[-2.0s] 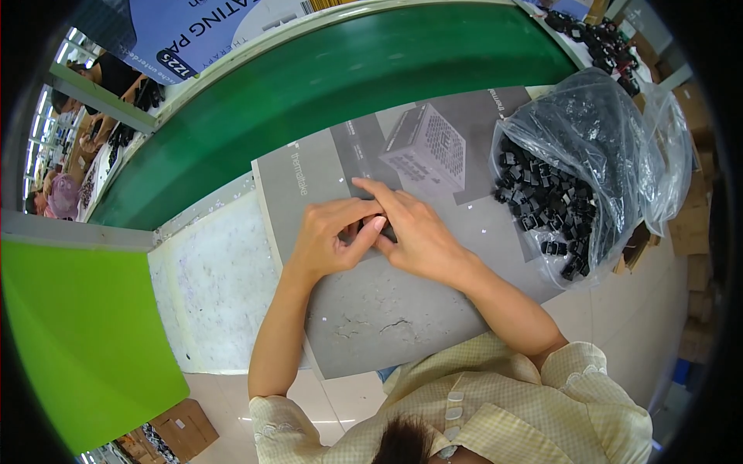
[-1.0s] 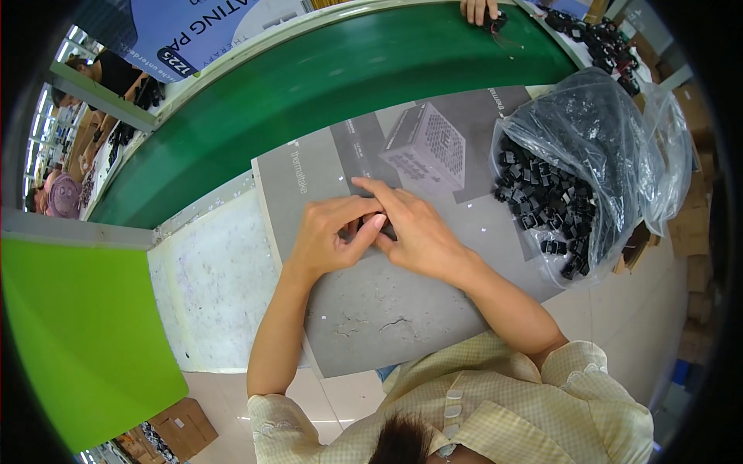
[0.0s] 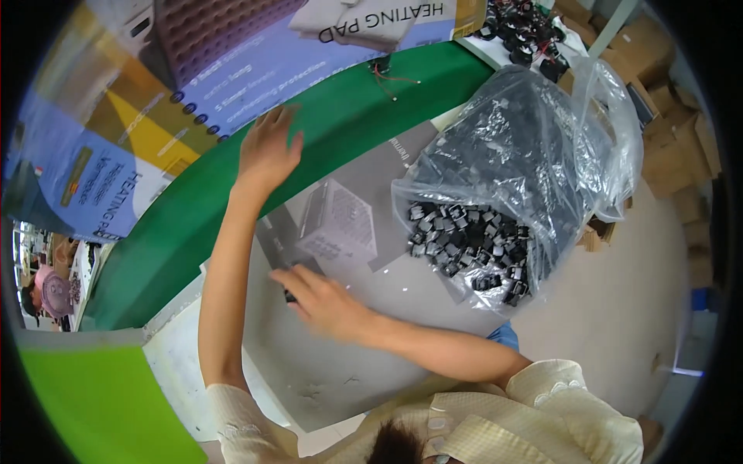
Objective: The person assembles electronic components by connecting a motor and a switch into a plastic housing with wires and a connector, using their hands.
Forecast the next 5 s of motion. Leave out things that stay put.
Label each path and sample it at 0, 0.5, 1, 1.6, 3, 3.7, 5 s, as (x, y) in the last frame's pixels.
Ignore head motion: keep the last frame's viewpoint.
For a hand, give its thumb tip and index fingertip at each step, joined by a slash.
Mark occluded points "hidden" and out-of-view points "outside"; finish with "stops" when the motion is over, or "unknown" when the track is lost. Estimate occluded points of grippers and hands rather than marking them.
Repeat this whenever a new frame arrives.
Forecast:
round black motor housing with wires: (380, 65) (341, 93) (300, 129) hidden (254, 336) (254, 336) (267, 326)
small black switch: (290, 296) (296, 282) (302, 269) (306, 265) (300, 266) (292, 277) (305, 296)
left hand: (291, 132)/(296, 107) (356, 79)/(381, 70) (297, 141)/(288, 114) (263, 313)/(257, 313) (294, 273)/(300, 281) (287, 280)/(293, 292) (295, 322)/(285, 301)
right hand: (294, 305)/(275, 271) (289, 320)/(275, 308) (299, 309)/(279, 278) (310, 275)/(295, 258) (311, 272)/(292, 257) (306, 279)/(283, 267) (316, 302)/(295, 288)

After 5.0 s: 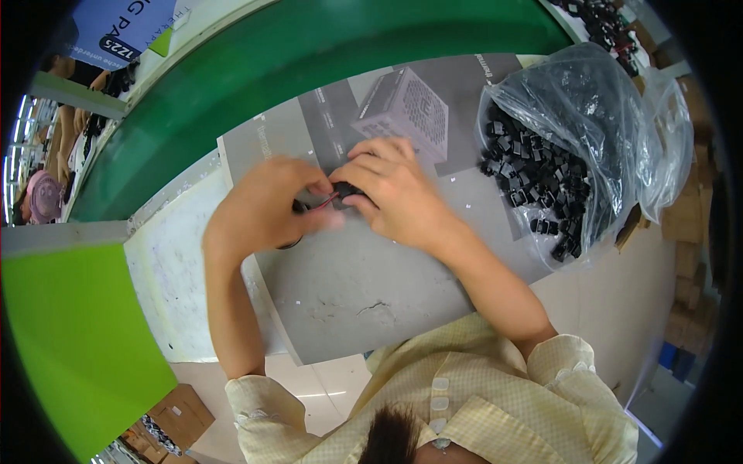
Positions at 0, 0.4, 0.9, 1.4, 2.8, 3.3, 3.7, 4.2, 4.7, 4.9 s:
round black motor housing with wires: (295, 217) (289, 207) (307, 158) (321, 156) (344, 159) (208, 106) (176, 128) (171, 122) stops
small black switch: (346, 191) (330, 200) (355, 149) (365, 139) (372, 140) hidden hidden hidden hidden hidden
left hand: (328, 220)/(321, 192) (291, 241)/(304, 186) (320, 180)/(313, 120) (332, 188)/(322, 115) (342, 201)/(318, 107) (202, 123)/(186, 92) (176, 131)/(167, 116) (329, 33)/outside outside (389, 8)/outside
right hand: (355, 202)/(338, 177) (337, 215)/(318, 170) (355, 160)/(359, 139) (365, 153)/(370, 131) (375, 164)/(376, 121) (508, 197)/(517, 165) (513, 194)/(517, 173) (532, 190)/(534, 168) (511, 252)/(512, 235) (515, 243)/(516, 227)

